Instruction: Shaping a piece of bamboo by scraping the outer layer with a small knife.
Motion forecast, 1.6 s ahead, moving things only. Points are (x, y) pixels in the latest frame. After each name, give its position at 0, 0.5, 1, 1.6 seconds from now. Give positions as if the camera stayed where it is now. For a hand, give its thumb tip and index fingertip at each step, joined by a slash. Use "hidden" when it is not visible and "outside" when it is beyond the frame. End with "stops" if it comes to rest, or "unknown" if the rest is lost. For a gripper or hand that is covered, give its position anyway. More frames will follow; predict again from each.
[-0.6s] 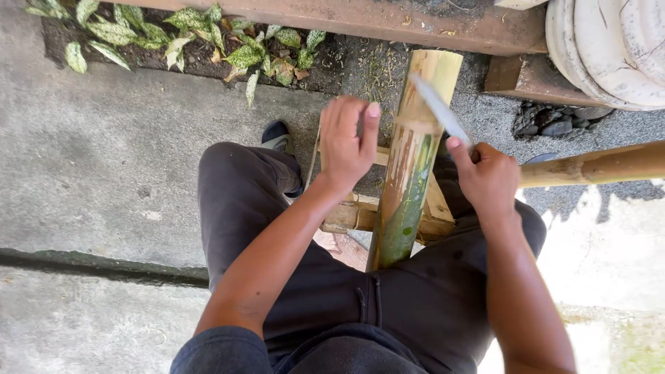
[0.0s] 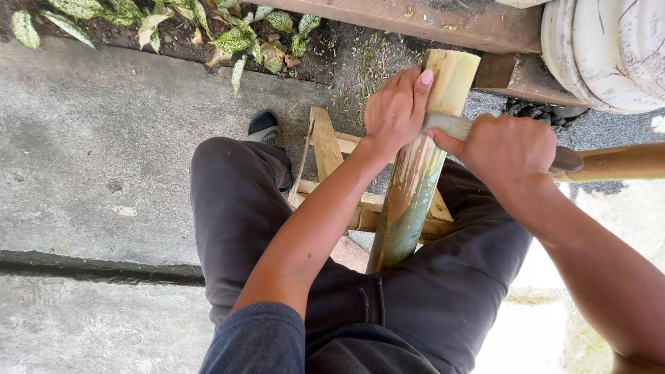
small knife with dark wooden handle: (486, 135) (489, 118) (491, 126) (497, 99)
left hand: (424, 74)/(418, 69) (423, 55)/(418, 51) (422, 64)/(419, 78) (434, 35)/(423, 73)
right hand: (432, 139)/(491, 154) (437, 126)/(497, 143) (430, 131)/(489, 141) (438, 103)/(500, 119)

